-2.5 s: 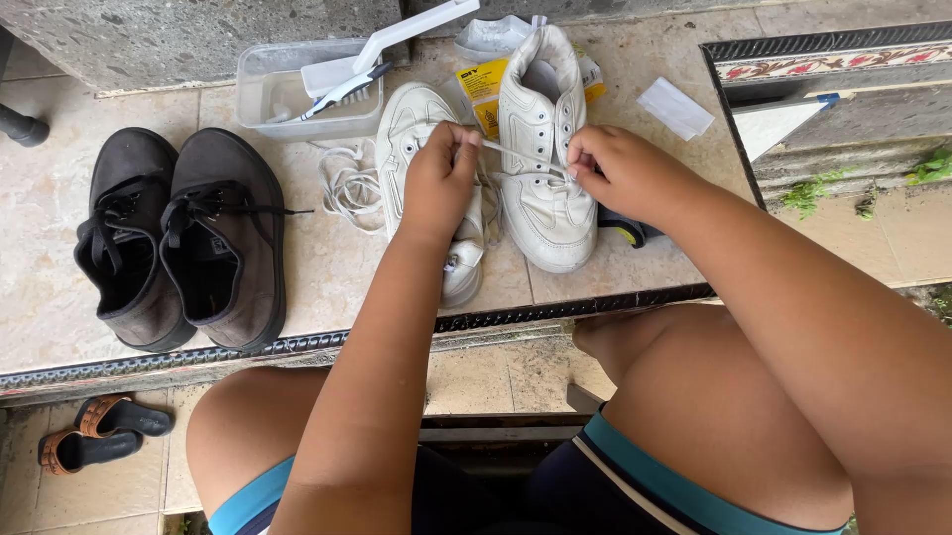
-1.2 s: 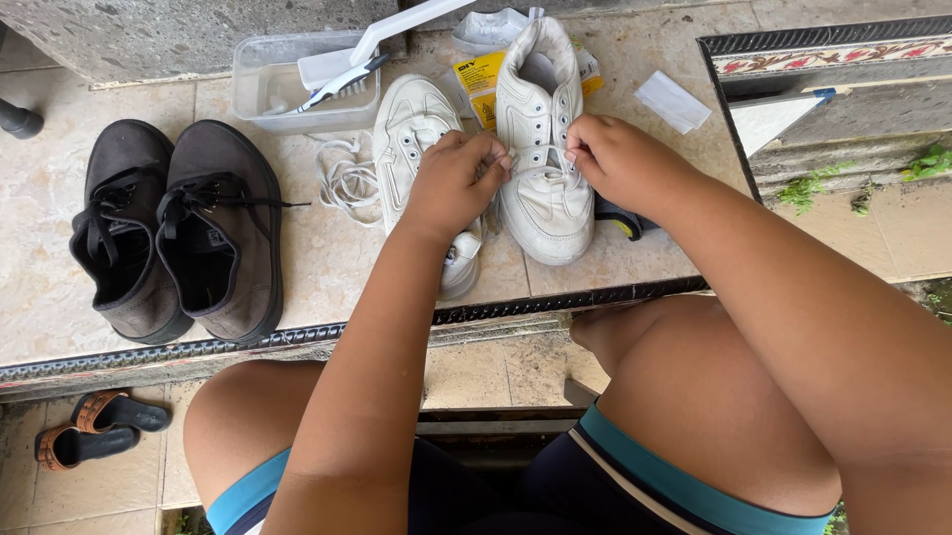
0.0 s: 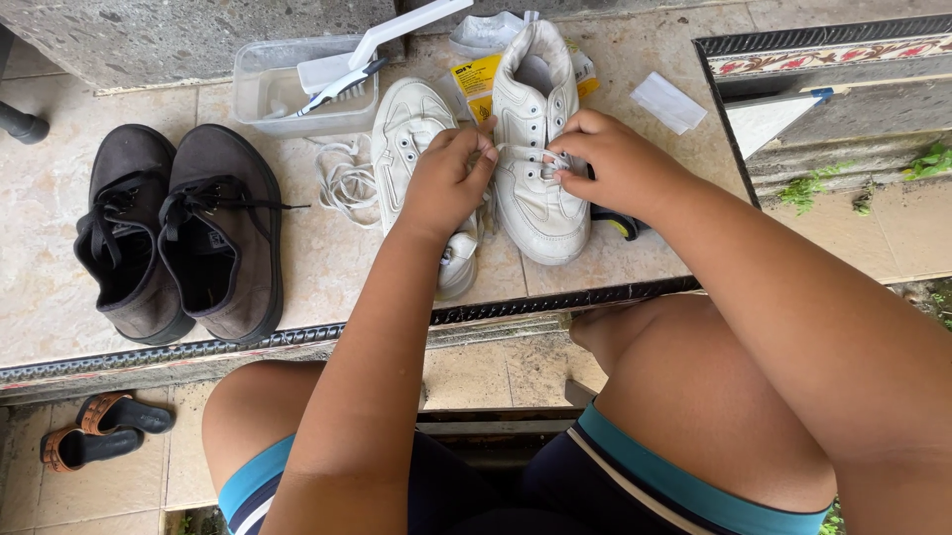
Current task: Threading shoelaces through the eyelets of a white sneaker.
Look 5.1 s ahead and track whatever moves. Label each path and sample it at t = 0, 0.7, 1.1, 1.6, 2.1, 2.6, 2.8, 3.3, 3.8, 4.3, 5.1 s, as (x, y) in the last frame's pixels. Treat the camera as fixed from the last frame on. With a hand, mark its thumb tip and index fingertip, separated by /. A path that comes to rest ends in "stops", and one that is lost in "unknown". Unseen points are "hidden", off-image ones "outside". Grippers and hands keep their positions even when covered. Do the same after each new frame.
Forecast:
white shoelace: (525, 150) (522, 152) (525, 149) (525, 142) (527, 134) (516, 145) (520, 135) stops
left hand: (494, 148)/(489, 155) (469, 134)/(474, 147) (472, 136)/(476, 148) (474, 137)/(477, 149) (480, 141)/(482, 145) (439, 126)/(448, 128) (457, 131)/(463, 136) stops
right hand: (563, 175)/(557, 158) (566, 170)/(563, 157) (573, 162)/(575, 160) (578, 153)/(579, 150) (575, 149)/(573, 143) (575, 167)/(576, 160) (574, 170)/(576, 164) (574, 164)/(576, 163) stops

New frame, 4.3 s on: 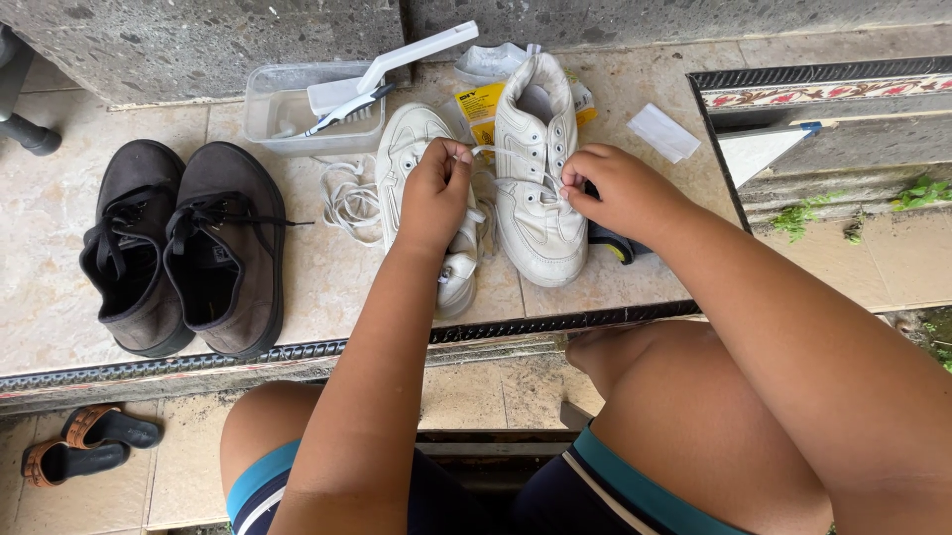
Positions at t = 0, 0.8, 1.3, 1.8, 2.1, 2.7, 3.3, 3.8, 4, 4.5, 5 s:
white shoelace: (521, 159) (518, 157) (518, 157) (518, 157) (520, 157) (521, 159) (523, 167) (526, 178) stops

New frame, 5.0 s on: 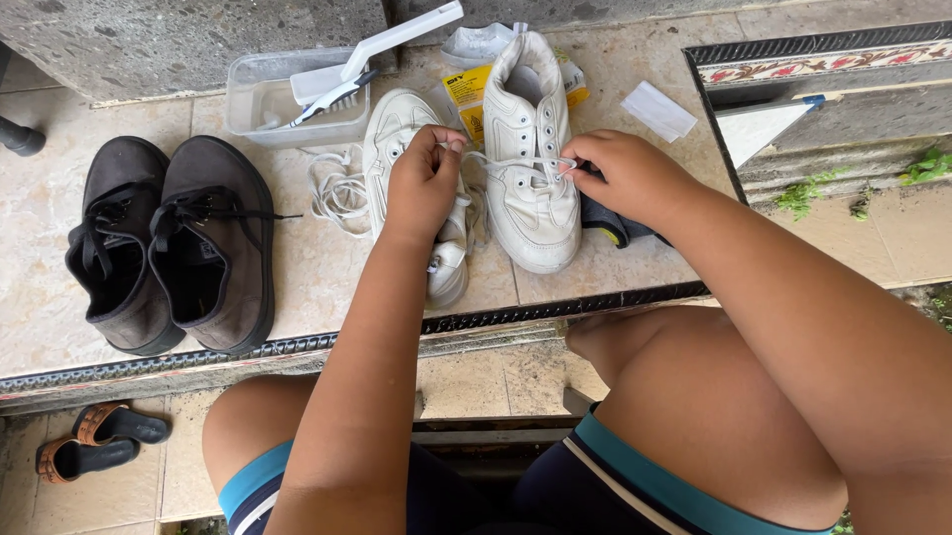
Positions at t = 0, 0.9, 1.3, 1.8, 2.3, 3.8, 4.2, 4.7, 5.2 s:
right hand: (572, 172)/(566, 161) (571, 175)/(565, 160) (572, 173)/(568, 165) (574, 173)/(573, 163) (571, 169)/(567, 161) (569, 174)/(563, 161) (570, 168)/(565, 155) (569, 168)/(564, 152) (564, 168)/(557, 140)

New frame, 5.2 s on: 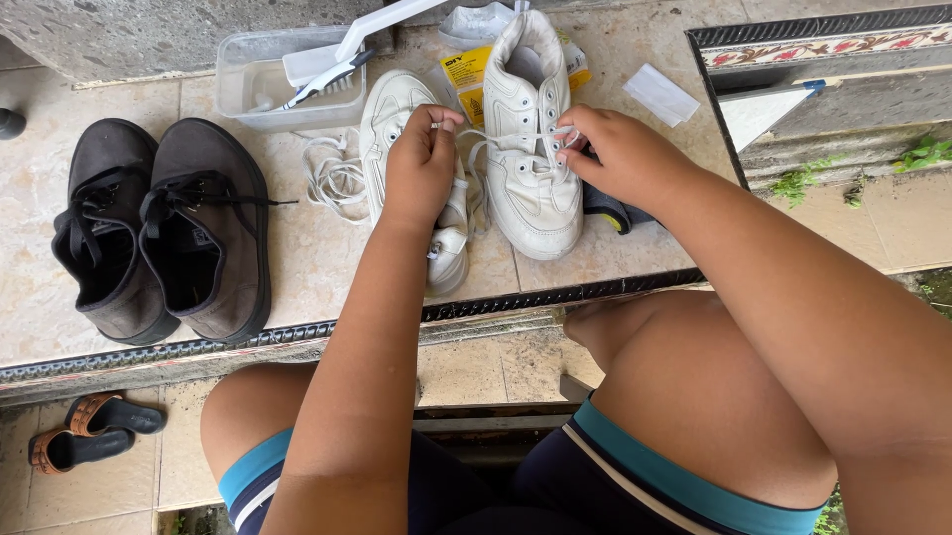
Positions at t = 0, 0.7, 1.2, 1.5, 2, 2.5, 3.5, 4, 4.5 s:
white shoelace: (515, 141) (516, 144) (526, 142) (521, 157) (525, 142) (523, 158) (495, 141) (486, 164) (489, 167)
left hand: (444, 127)/(460, 123) (440, 122)/(455, 119) (498, 146)/(536, 127) (496, 139)/(536, 131) (480, 148)/(508, 139) (462, 145)/(490, 125) (420, 123)/(423, 116) (383, 118)/(396, 114) (382, 115)/(407, 109)
right hand: (567, 152)/(560, 123) (580, 158)/(576, 148) (550, 143)/(530, 115) (525, 168)/(537, 158) (556, 136)/(551, 122) (571, 127)/(575, 137) (559, 157)/(557, 151) (562, 164)/(563, 154) (563, 155)/(565, 154)

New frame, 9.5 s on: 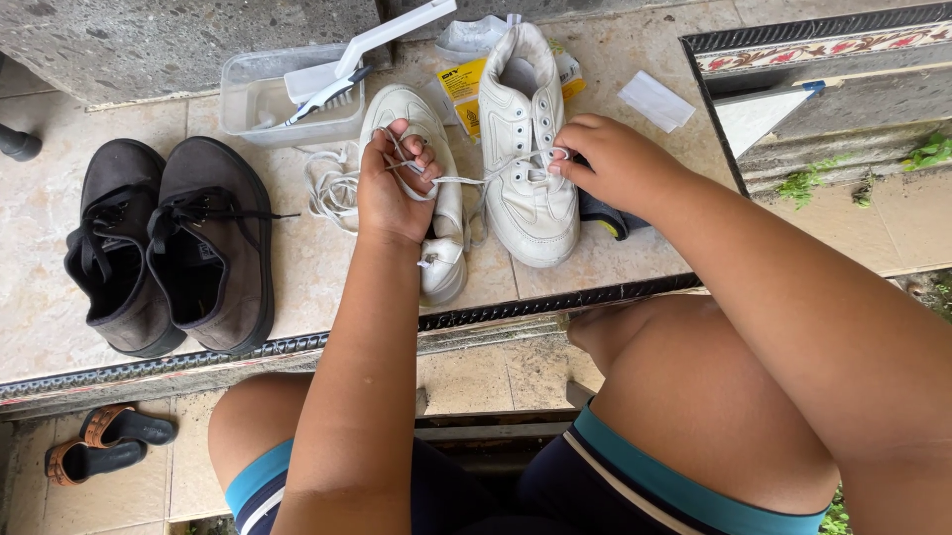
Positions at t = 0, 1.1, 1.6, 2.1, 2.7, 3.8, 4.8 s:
white shoelace: (485, 180) (484, 180) (484, 178) (484, 179) (485, 178) (484, 181) (522, 168)
left hand: (384, 132)/(403, 123) (384, 132)/(404, 124) (385, 132)/(404, 124) (385, 132)/(404, 123) (384, 132)/(404, 124) (384, 132)/(404, 124) (513, 178)/(519, 158)

